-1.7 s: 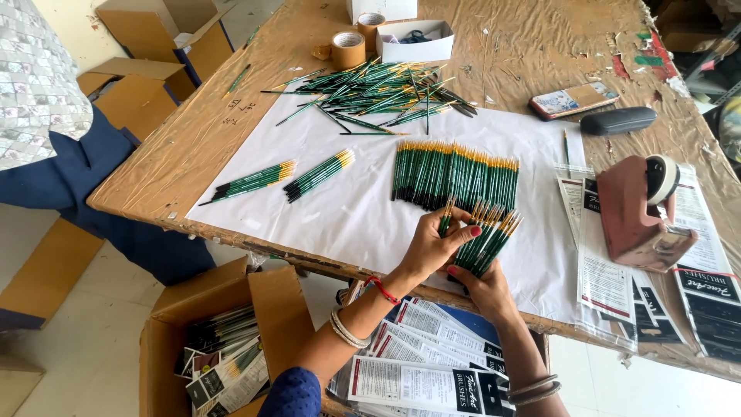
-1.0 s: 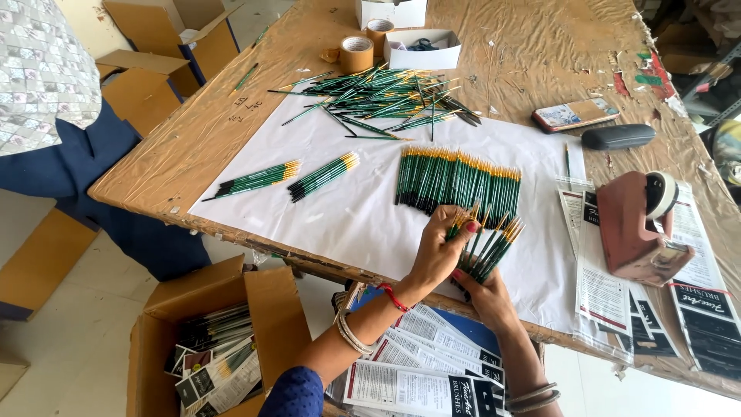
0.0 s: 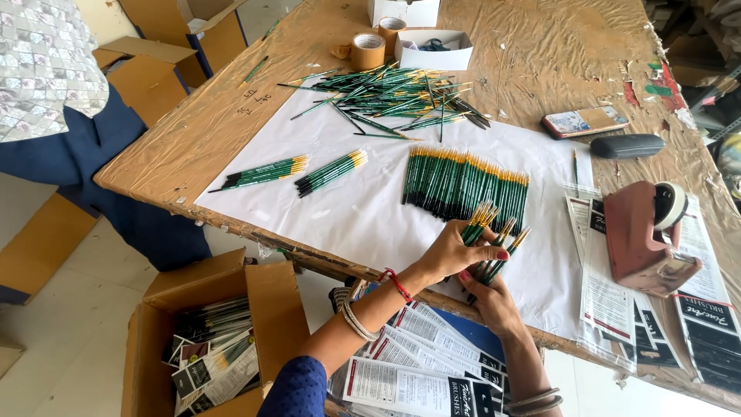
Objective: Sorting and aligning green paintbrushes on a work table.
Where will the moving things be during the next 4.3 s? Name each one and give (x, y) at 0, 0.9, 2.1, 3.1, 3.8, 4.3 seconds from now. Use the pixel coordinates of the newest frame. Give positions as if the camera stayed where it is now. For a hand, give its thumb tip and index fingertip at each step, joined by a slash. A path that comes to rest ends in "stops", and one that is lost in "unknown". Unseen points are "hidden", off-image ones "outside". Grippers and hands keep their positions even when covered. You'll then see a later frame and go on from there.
bunch of green paintbrushes: (484, 237) (337, 217) (298, 233) (257, 231) stops
bunch of green paintbrushes: (515, 199) (515, 199) (543, 231) (530, 297) (496, 286) (500, 286)
left hand: (504, 256)/(501, 251) (356, 234)/(333, 217) (315, 255)/(294, 220) (455, 297)/(458, 283) (492, 322)/(492, 305) (488, 299)/(491, 293)
right hand: (464, 272)/(456, 271) (469, 265)/(460, 247) (528, 218)/(553, 221) (490, 304)/(480, 298) (465, 314)/(461, 305) (462, 313)/(459, 301)

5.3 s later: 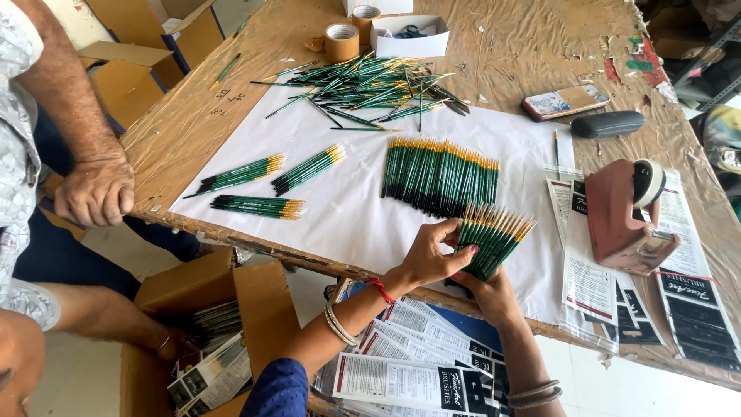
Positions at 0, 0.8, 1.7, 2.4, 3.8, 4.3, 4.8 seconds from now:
left hand: (473, 249)/(475, 244) (460, 191)/(469, 188) (410, 143)/(418, 155) (393, 217)/(394, 216) (468, 248)/(473, 235) (471, 240)/(472, 233) (468, 168)/(471, 165)

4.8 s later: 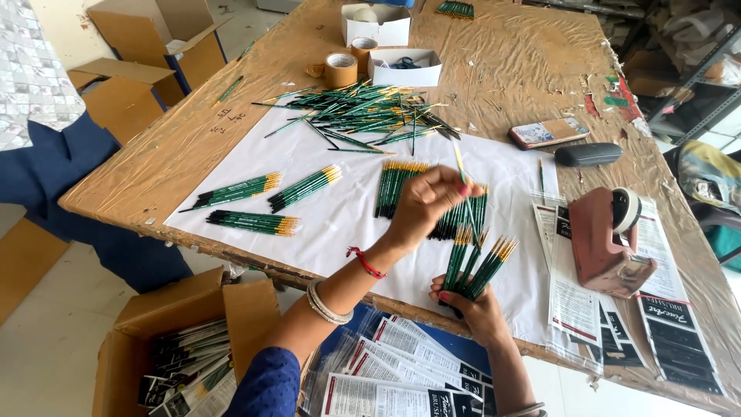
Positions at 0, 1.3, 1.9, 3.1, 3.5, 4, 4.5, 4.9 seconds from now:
bunch of green paintbrushes: (472, 266) (471, 271) (491, 248) (464, 228) (442, 267) stops
left hand: (466, 195)/(469, 193) (366, 224)/(372, 233) (378, 134)/(384, 115) (438, 243)/(448, 240) (445, 294)/(460, 289) (447, 297)/(460, 288) (446, 295)/(460, 284) (430, 250)/(432, 243)
right hand: (442, 295)/(437, 281) (441, 296)/(436, 283) (490, 266)/(465, 263) unknown

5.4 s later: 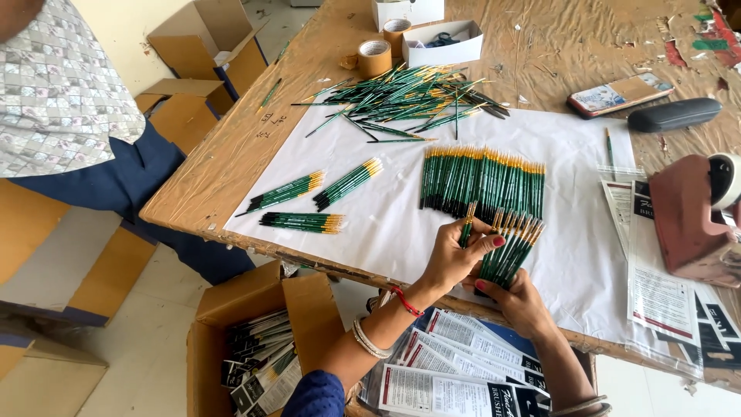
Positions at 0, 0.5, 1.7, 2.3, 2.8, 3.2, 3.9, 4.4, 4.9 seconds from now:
bunch of green paintbrushes: (502, 248) (506, 247) (449, 149) (501, 234) (489, 245) (428, 204) (372, 206) (369, 209) (353, 215)
bunch of green paintbrushes: hidden hidden hidden hidden hidden hidden (538, 198) (552, 198) (599, 209)
left hand: (498, 240)/(495, 240) (503, 237)/(500, 239) (473, 146)/(476, 131) (513, 240)/(515, 233) (505, 255)/(504, 240) (434, 215)/(424, 218) (382, 207)/(368, 193) (386, 210)/(370, 199) (411, 200)/(406, 185)
right hand: (479, 282)/(468, 269) (481, 281)/(473, 269) (486, 273)/(471, 256) (484, 279)/(478, 272) (473, 276)/(468, 259) (480, 270)/(473, 249) (555, 205)/(551, 194) (535, 184)/(555, 187) (579, 203)/(582, 188)

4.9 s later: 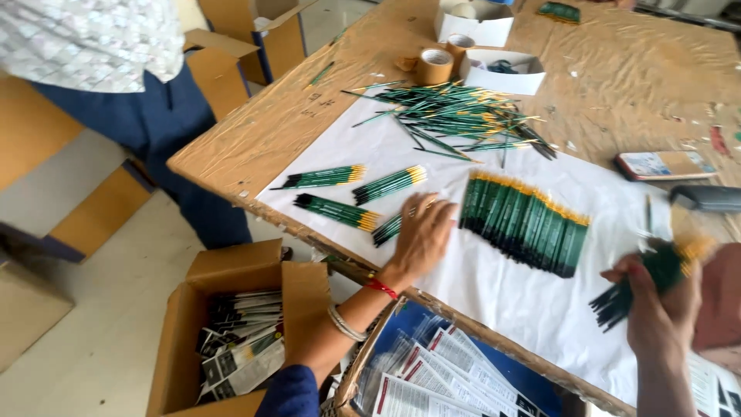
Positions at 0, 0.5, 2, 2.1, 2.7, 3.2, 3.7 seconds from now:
bunch of green paintbrushes: (648, 278) (556, 304) (540, 298) (543, 298) (539, 296) stops
left hand: (457, 223)/(457, 207) (549, 313)/(555, 307) (533, 330)/(536, 325) (532, 329)/(537, 325) (533, 330)/(542, 320) (529, 334)/(532, 323) (527, 334)/(531, 322)
right hand: (628, 267)/(634, 253) (523, 321)/(517, 310) (505, 322)/(498, 320) (506, 323)/(499, 320) (505, 322)/(498, 316) (500, 325)/(495, 319) (498, 323)/(494, 317)

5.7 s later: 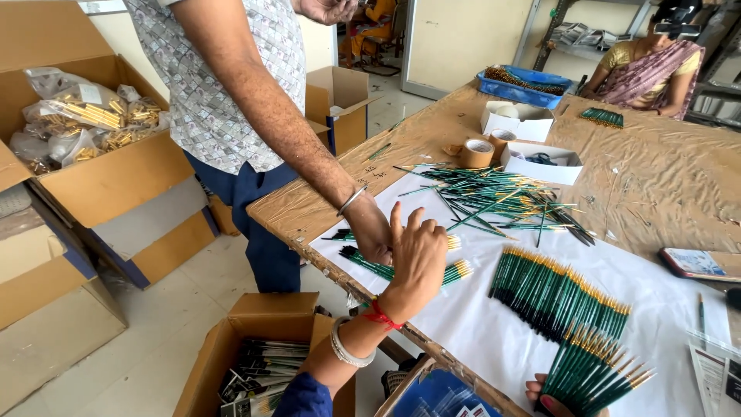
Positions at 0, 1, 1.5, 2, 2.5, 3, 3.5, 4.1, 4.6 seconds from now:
bunch of green paintbrushes: (588, 373) (585, 378) (586, 379) (586, 378) (587, 381) (589, 368) (581, 373) (571, 371) (570, 371)
single green paintbrush: hidden (505, 330) (505, 330) (506, 328) (504, 329) (498, 263) stops
left hand: (438, 237)/(433, 239) (505, 366)/(504, 366) (505, 369)/(506, 369) (506, 368)/(505, 369) (505, 369)/(505, 368) (462, 391)/(469, 395) (527, 285)/(531, 285) (567, 351)/(567, 352) (570, 348)/(575, 344)
right hand: (548, 395)/(548, 379) (543, 397)/(536, 379) (544, 399)/(537, 380) (544, 399)/(537, 379) (543, 399)/(538, 380) (546, 391)/(543, 372) (539, 395)/(537, 376) (529, 394)/(525, 375) (529, 392)/(525, 373)

